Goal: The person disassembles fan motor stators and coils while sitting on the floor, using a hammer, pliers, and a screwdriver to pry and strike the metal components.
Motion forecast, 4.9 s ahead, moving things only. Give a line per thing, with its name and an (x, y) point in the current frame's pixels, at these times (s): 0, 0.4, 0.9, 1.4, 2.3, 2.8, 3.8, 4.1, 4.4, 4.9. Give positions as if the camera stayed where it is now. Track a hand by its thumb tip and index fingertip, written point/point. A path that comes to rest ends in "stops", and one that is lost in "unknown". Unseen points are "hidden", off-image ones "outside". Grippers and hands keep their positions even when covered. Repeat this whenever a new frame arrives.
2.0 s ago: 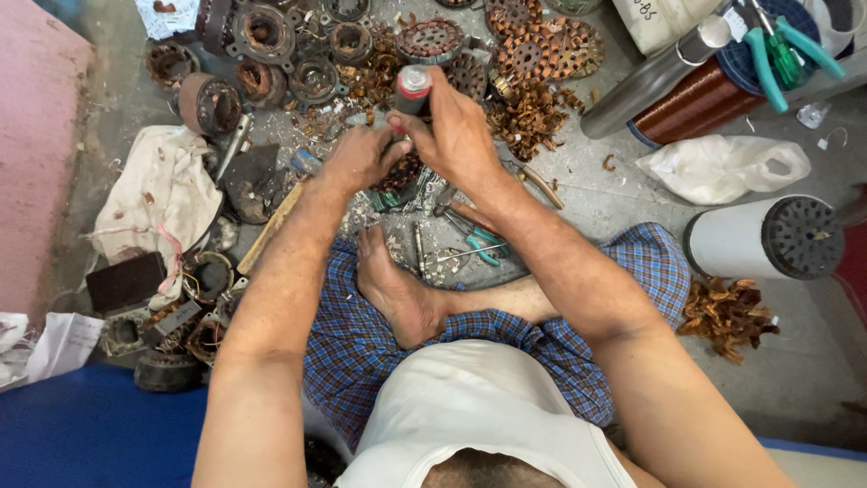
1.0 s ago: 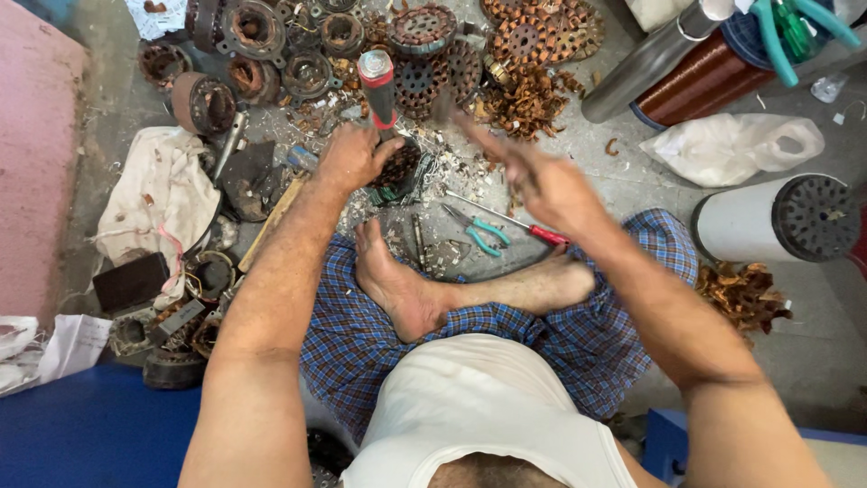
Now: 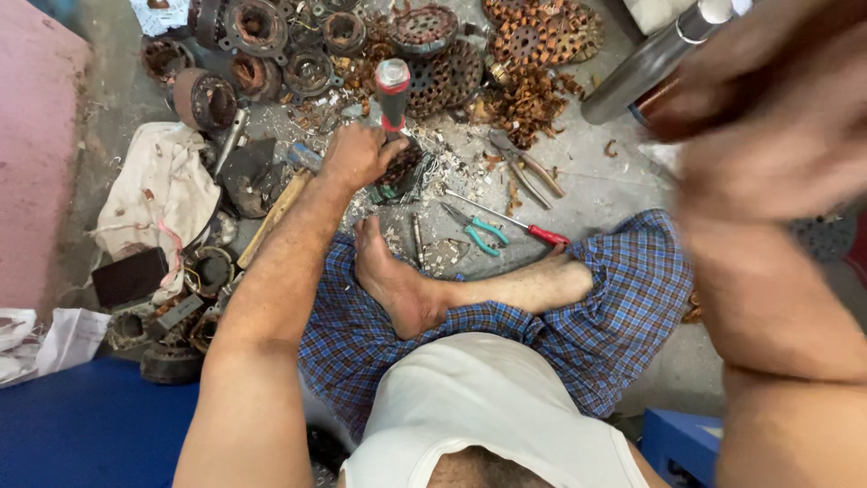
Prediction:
large red and dark-green handled screwdriver: (393, 111) (389, 113) (400, 122) (435, 112) (448, 146) (455, 108) (434, 88) (426, 98) stops
hammer with reddish-brown handle: (745, 75) (557, 64) (443, 69) (455, 44) (444, 93) (460, 51) (439, 23) (427, 33) (490, 57) (595, 52)
green fan stator with copper coils: (400, 165) (400, 165) (400, 165) (399, 160) (405, 146) (418, 156) (419, 159) stops
left hand: (405, 146)/(381, 141) (406, 148)/(387, 139) (406, 156)/(393, 148) (392, 167)/(384, 139) (397, 155)/(394, 130) (405, 159)/(410, 125) (427, 149)/(422, 125) (431, 140)/(424, 119) (438, 144)/(418, 137) (436, 140)/(414, 132)
right hand: (604, 82)/(591, 86) (574, 132)/(581, 73) (411, 175)/(434, 98) (412, 111)/(434, 101) (423, 156)/(444, 149) (430, 120)/(449, 103) (403, 104)/(429, 94) (394, 120)/(424, 86) (479, 111)/(512, 15) (593, 107)/(601, 31)

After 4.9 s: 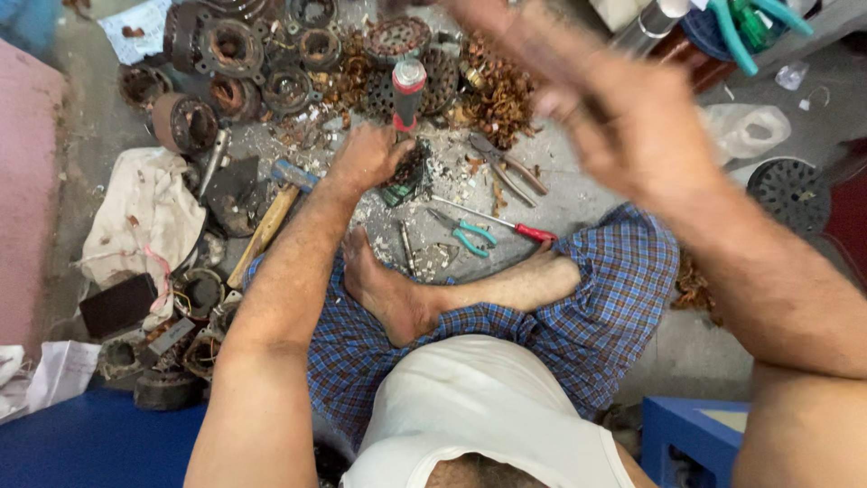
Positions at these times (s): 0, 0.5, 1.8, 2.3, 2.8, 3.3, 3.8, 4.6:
large red and dark-green handled screwdriver: (406, 108) (407, 113) (389, 126) (399, 146) (451, 98) (436, 107) (422, 104) (387, 118)
hammer with reddish-brown handle: (542, 47) (724, 59) (502, 169) (484, 175) (458, 183) (458, 183) (458, 183) (482, 202)
green fan stator with copper coils: (408, 165) (408, 165) (408, 165) (396, 184) (398, 166) (401, 166) (401, 164) (408, 171)
left hand: (415, 145)/(393, 140) (410, 145)/(394, 143) (403, 155)/(386, 151) (394, 173)/(389, 156) (398, 169)/(390, 148) (397, 172)/(393, 141) (405, 176)/(393, 141) (402, 148)/(389, 148)
right hand: (550, 99)/(547, 28) (581, 117)/(573, 48) (518, 196)/(506, 171) (386, 171)/(398, 123) (439, 98)/(455, 67) (421, 113)/(439, 83) (402, 114)/(417, 87) (476, 198)/(493, 179)

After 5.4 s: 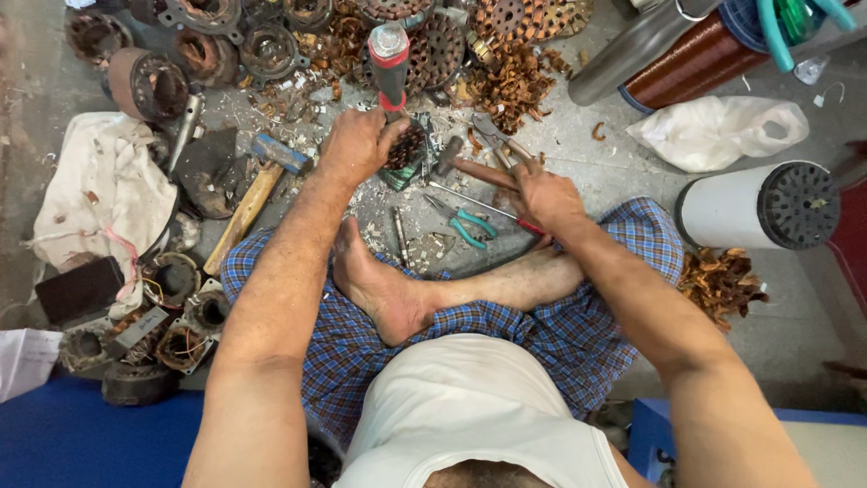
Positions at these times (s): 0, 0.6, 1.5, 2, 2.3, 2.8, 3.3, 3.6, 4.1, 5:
large red and dark-green handled screwdriver: (392, 87) (396, 96) (403, 107) (388, 107) (385, 118) (408, 143) (461, 174) (457, 182) (457, 176) (460, 125)
hammer with reddish-brown handle: (490, 176) (537, 64) (776, 139) (534, 95) (501, 196) (486, 186) (462, 171) stops
green fan stator with copper coils: (405, 148) (405, 148) (405, 148) (405, 148) (405, 148) (392, 157) (400, 143) (404, 155) (417, 160) (419, 163)
left hand: (407, 125)/(381, 130) (414, 133)/(391, 136) (414, 136)/(385, 142) (405, 136)/(381, 136) (404, 140)/(378, 143) (385, 145)/(388, 119) (396, 158)/(390, 118) (399, 164)/(387, 138) (414, 178)/(405, 147) (406, 169)/(407, 137)
right hand: (512, 199)/(519, 174) (595, 150)/(605, 61) (594, 146)/(591, 72) (567, 158)/(551, 131) (521, 215)/(501, 187) (383, 150)/(391, 113) (454, 184)/(467, 159) (439, 188)/(454, 165) (447, 185)/(463, 163) (451, 129)/(480, 91)

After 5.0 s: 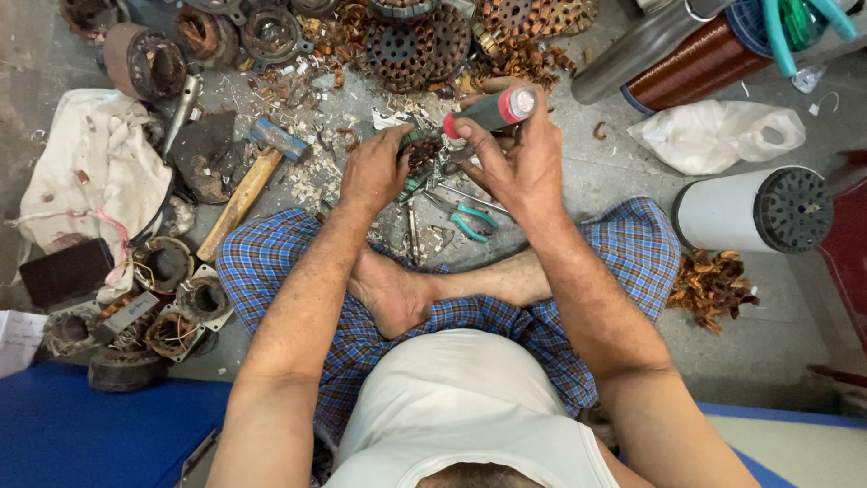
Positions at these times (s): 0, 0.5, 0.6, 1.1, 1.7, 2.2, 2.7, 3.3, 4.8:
large red and dark-green handled screwdriver: (470, 121) (464, 116) (463, 117) (467, 119) (465, 115) (467, 116) (466, 120) (470, 122) (414, 104)
hammer with reddish-brown handle: (474, 169) (474, 169) (474, 169) (474, 169) (474, 169) (474, 169) (474, 169) (474, 169) (564, 114)
left hand: (406, 159)/(408, 126) (406, 161)/(409, 128) (407, 161)/(410, 128) (410, 161)/(413, 124) (414, 158)/(415, 126) (414, 158)/(417, 130) (415, 159)/(417, 133) (416, 159)/(418, 133) (423, 135)/(408, 131)
right hand: (461, 124)/(493, 84) (449, 123)/(483, 81) (450, 124)/(483, 83) (454, 125)/(487, 85) (452, 119)/(487, 80) (451, 121)/(489, 81) (452, 124)/(487, 86) (454, 126)/(487, 92) (572, 166)/(573, 124)

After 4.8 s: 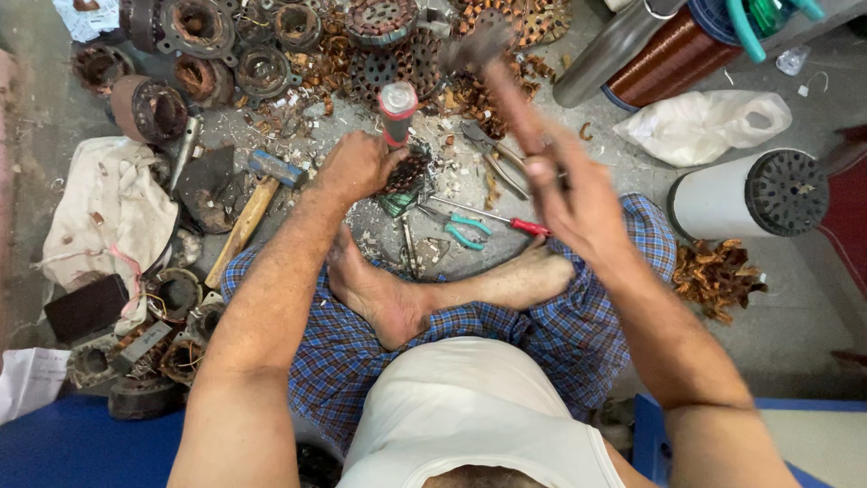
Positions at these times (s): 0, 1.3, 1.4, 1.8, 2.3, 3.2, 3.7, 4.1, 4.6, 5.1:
large red and dark-green handled screwdriver: (396, 126) (401, 122) (405, 125) (386, 120) (395, 148) (454, 193) (442, 181) (448, 165) (431, 125) (413, 120)
hammer with reddish-brown handle: (522, 119) (735, 143) (506, 125) (498, 128) (492, 192) (516, 220) stops
left hand: (406, 154)/(393, 151) (400, 156)/(382, 157) (402, 157)/(383, 155) (398, 159)/(377, 157) (393, 164)/(385, 154) (400, 180)/(398, 144) (384, 166)/(378, 143) (396, 172)/(389, 148) stops
right hand: (539, 167)/(537, 128) (553, 182)/(546, 111) (549, 185)/(541, 115) (544, 189)/(532, 116) (512, 209)/(499, 185) (438, 205)/(455, 176) (424, 195)/(439, 175) (432, 177)/(442, 158) (411, 139)/(428, 111) (400, 137)/(417, 106)

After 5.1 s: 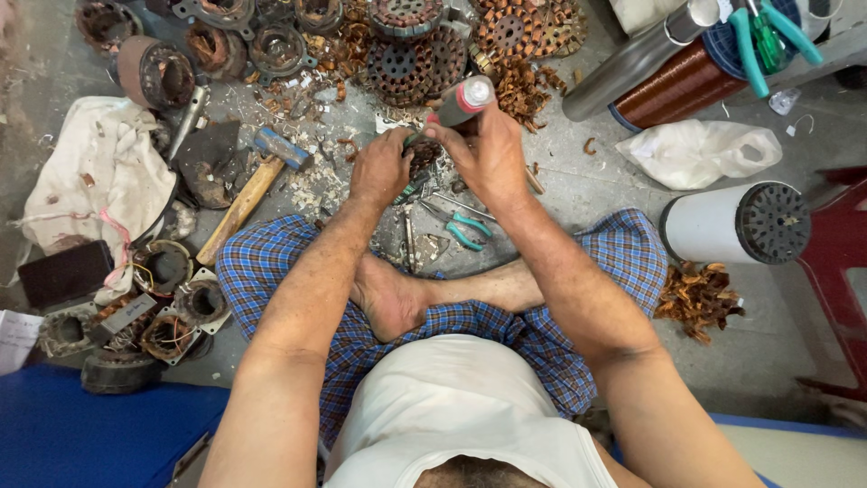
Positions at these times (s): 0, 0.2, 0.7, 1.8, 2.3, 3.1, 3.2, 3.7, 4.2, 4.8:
large red and dark-green handled screwdriver: (447, 113) (434, 111) (425, 108) (422, 108) (421, 119) (414, 107) (414, 107) (422, 126) (448, 153) (467, 157)
hammer with reddish-brown handle: (462, 183) (462, 183) hidden (542, 105) (560, 108) (560, 104) (582, 77) (494, 197) (512, 212) (536, 231)
left hand: (412, 157)/(409, 138) (414, 158)/(411, 135) (426, 147)/(412, 140) (432, 140)/(410, 138) (430, 145)/(403, 144) (425, 141)/(398, 135) (423, 140)/(398, 133) (427, 155)/(402, 148) (416, 164)/(411, 135) (411, 160)/(406, 134)
right hand: (432, 128)/(453, 99) (418, 130)/(438, 90) (410, 127)/(440, 67) (557, 161)/(568, 105) (589, 166)/(572, 99) (580, 165)/(585, 104) (586, 156)/(602, 110) (481, 206)/(488, 156) (435, 164)/(452, 137) (448, 167)/(462, 152)

